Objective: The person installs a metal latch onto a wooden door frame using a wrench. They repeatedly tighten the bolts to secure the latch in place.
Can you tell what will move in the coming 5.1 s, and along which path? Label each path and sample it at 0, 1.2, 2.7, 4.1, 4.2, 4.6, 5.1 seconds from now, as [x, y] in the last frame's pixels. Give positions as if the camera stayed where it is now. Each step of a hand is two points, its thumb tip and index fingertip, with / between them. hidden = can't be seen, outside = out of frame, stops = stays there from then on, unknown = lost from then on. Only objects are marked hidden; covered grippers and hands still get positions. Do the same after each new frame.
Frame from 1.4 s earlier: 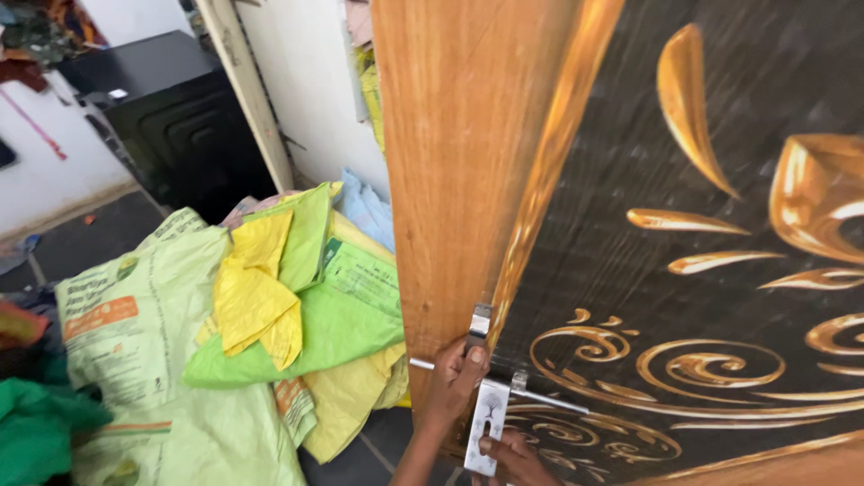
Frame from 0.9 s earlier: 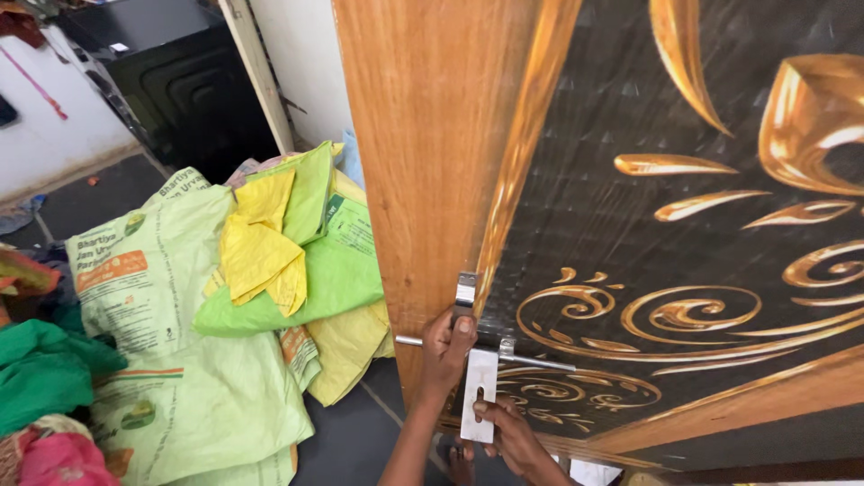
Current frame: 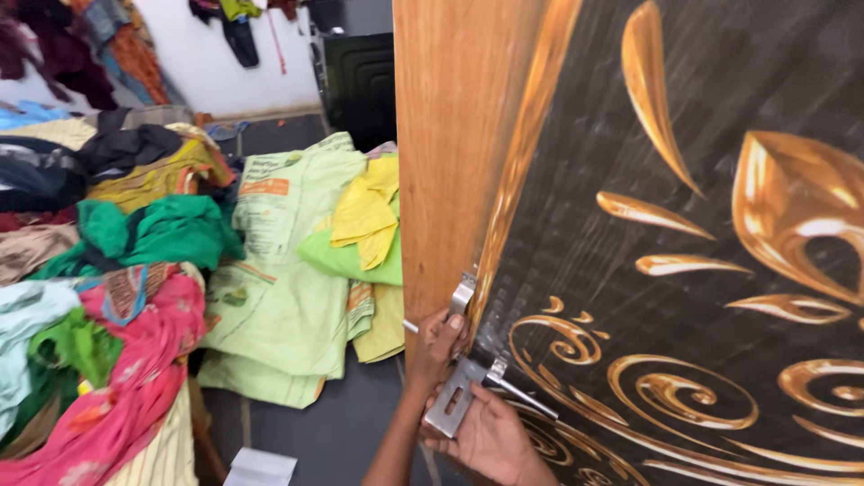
wooden door with black and gold panel: [621, 263] [578, 252] [577, 446] outside outside outside [568, 457]
steel sliding bolt latch with hasp: [463, 382] [446, 425] outside outside outside outside outside
left hand: [459, 319]/[461, 335] [435, 362]/[440, 370] outside outside outside outside outside
right hand: [475, 385]/[438, 388] [452, 429]/[420, 442] outside outside outside outside outside

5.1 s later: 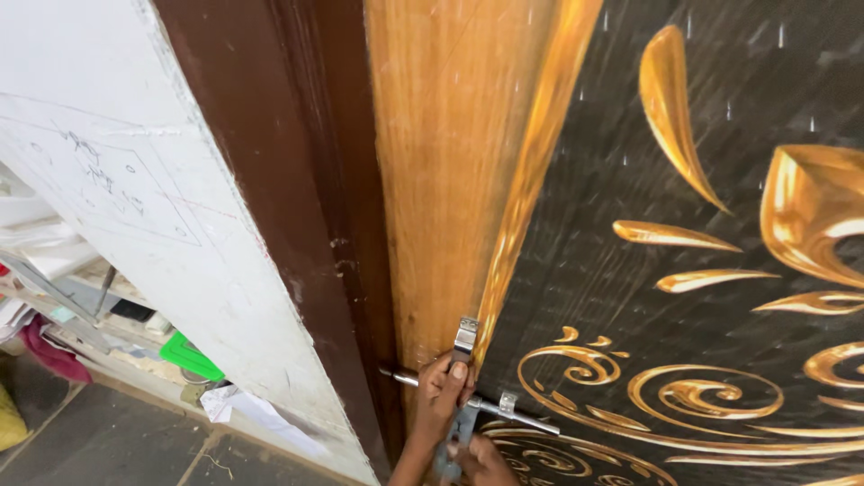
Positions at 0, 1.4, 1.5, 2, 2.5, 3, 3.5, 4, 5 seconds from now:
wooden door with black and gold panel: [621, 270] [625, 269] [622, 265] [612, 268] [615, 279] [620, 274] [632, 267] [649, 191] [705, 217]
steel sliding bolt latch with hasp: [466, 414] [477, 422] [474, 417] [476, 408] [478, 410] [480, 406] [486, 392] [517, 337] [564, 313]
left hand: [461, 363]/[468, 380] [458, 360]/[464, 377] [459, 359]/[464, 377] [457, 357]/[463, 376] [460, 359]/[464, 380] [461, 355]/[466, 373] [469, 341]/[475, 357] [512, 262]/[516, 280] [562, 235]/[557, 252]
right hand: [450, 442]/[442, 445] [466, 436]/[448, 451] [471, 437]/[458, 436] [470, 428]/[461, 435] [473, 429]/[477, 433] [475, 426]/[479, 436] [480, 414]/[480, 424] [502, 345]/[502, 351] [548, 317]/[546, 326]

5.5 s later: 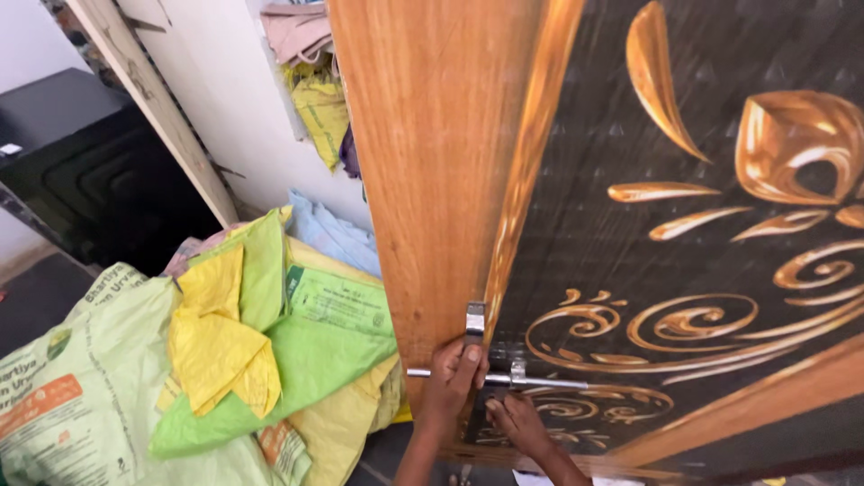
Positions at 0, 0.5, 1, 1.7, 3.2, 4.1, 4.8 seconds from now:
wooden door with black and gold panel: [607, 236] [610, 220] [608, 212] [612, 215] [575, 236] [641, 399] [683, 451]
steel sliding bolt latch with hasp: [497, 385] [493, 361] [495, 348] [499, 347] [493, 465] outside outside
left hand: [475, 347]/[479, 366] [475, 314]/[479, 333] [476, 295]/[481, 315] [480, 294]/[483, 315] [450, 458]/[469, 450] outside outside
right hand: [489, 400]/[494, 413] [490, 382]/[492, 390] [487, 370]/[492, 381] [490, 366]/[494, 380] outside outside outside

